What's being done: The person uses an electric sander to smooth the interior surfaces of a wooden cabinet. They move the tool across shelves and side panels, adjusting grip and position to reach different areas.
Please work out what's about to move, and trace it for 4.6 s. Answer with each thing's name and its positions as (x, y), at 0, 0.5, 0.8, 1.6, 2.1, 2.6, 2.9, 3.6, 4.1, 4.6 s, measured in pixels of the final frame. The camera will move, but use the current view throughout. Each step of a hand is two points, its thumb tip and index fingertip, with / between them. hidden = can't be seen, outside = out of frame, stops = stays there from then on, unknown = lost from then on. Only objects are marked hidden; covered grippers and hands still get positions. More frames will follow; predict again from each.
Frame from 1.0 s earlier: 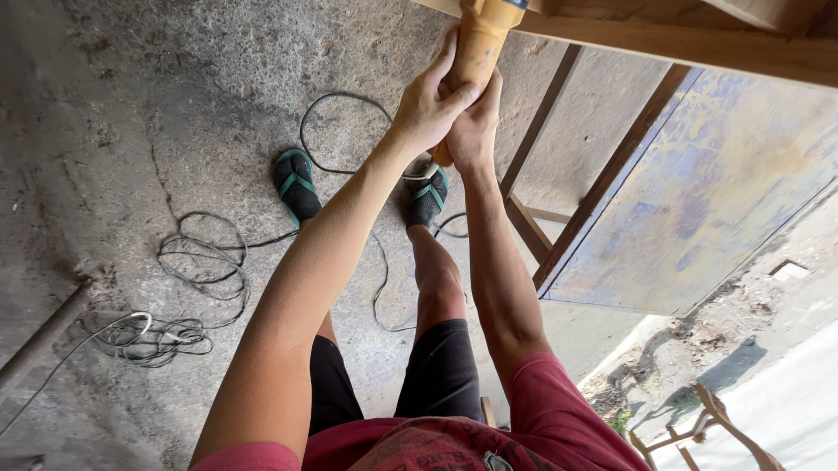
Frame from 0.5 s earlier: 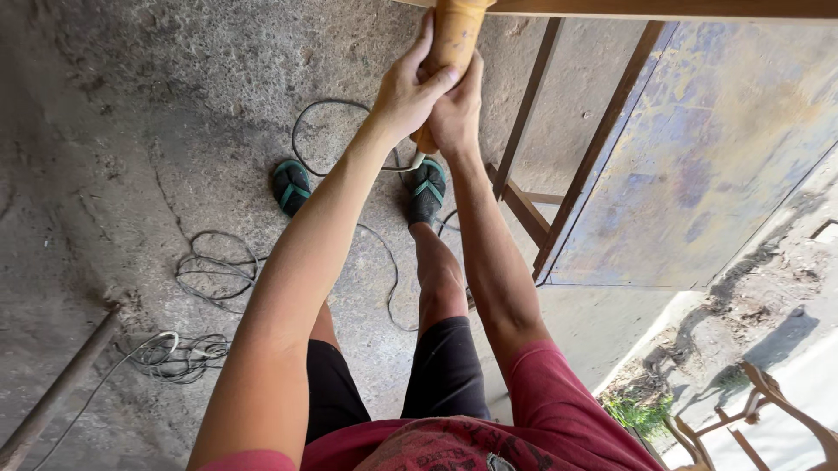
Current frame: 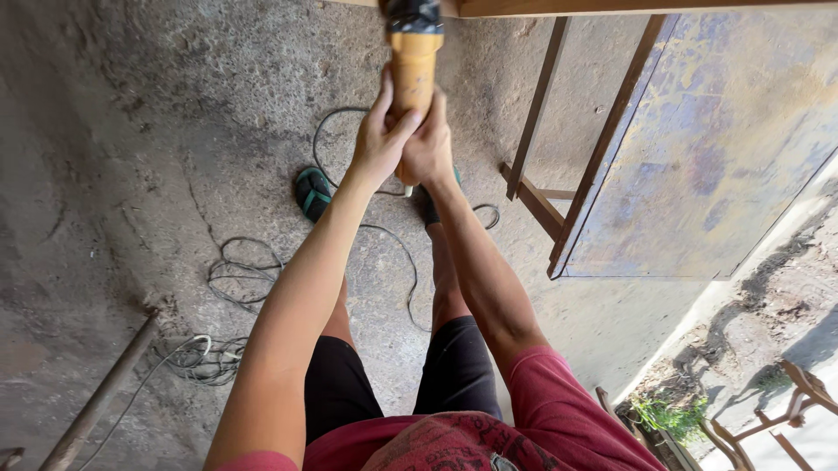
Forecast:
yellow corded electric sander: (414, 79) (400, 136) (449, 62) (448, 41) outside outside (404, 14) (426, 5) (433, 33) outside
left hand: (420, 112)/(388, 63) (410, 172)/(378, 126) (450, 102)/(424, 45) (457, 73)/(424, 24) (423, 25)/outside outside (421, 44)/(373, 3) (443, 35)/outside (445, 67)/(406, 21) outside
right hand: (391, 117)/(422, 84) (382, 172)/(413, 138) (422, 102)/(459, 68) (427, 82)/(463, 43) (395, 36)/outside outside (396, 56)/(422, 12) (416, 50)/(446, 13) (419, 77)/(450, 33) outside

